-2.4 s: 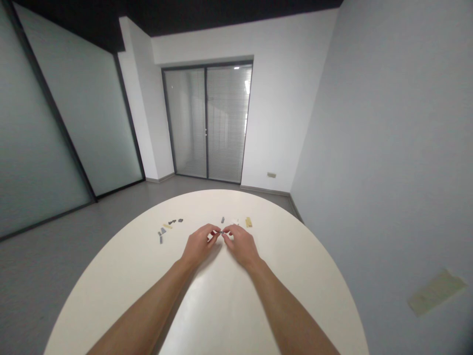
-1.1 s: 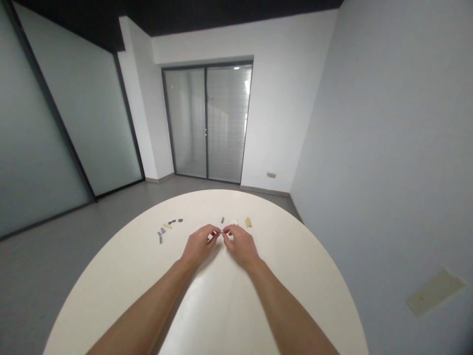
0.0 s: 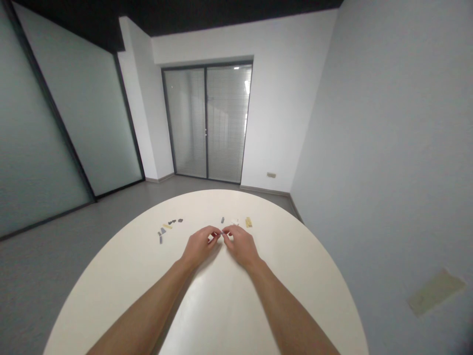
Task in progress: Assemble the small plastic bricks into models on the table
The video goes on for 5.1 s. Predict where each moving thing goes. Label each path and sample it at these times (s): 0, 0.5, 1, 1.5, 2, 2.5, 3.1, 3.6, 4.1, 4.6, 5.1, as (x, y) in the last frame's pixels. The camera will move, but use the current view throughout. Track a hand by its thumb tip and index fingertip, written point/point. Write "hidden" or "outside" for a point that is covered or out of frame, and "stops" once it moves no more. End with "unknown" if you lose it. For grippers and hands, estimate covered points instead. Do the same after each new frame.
left hand: (217, 237)/(221, 235) (216, 238)/(221, 237) (217, 238)/(221, 237) (218, 238)/(222, 238) (218, 238)/(222, 238) (218, 238)/(222, 238) (218, 239)/(222, 238) (212, 236)/(213, 237) (211, 237)/(215, 230) (216, 240)/(219, 221) (222, 232)/(220, 216)

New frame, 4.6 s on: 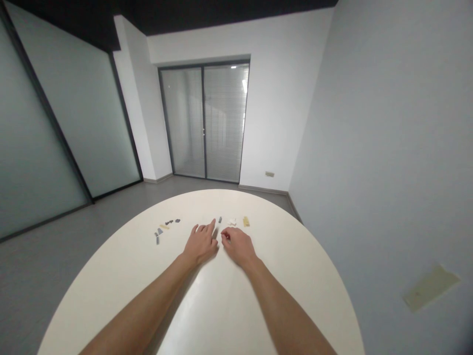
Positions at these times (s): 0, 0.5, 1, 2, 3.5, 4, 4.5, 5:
small gray brick: (213, 229) (216, 225) (219, 222) stops
wide gray brick: (160, 231) (160, 231) (160, 231) hidden (216, 239) (216, 239) (216, 237) (218, 233)
left hand: (213, 240)/(216, 221) (220, 231)/(217, 216) (219, 233)/(219, 217) (189, 233)/(177, 224) (212, 243)/(215, 235) (212, 242)/(215, 237) (211, 240)/(215, 238) (213, 236)/(217, 233)

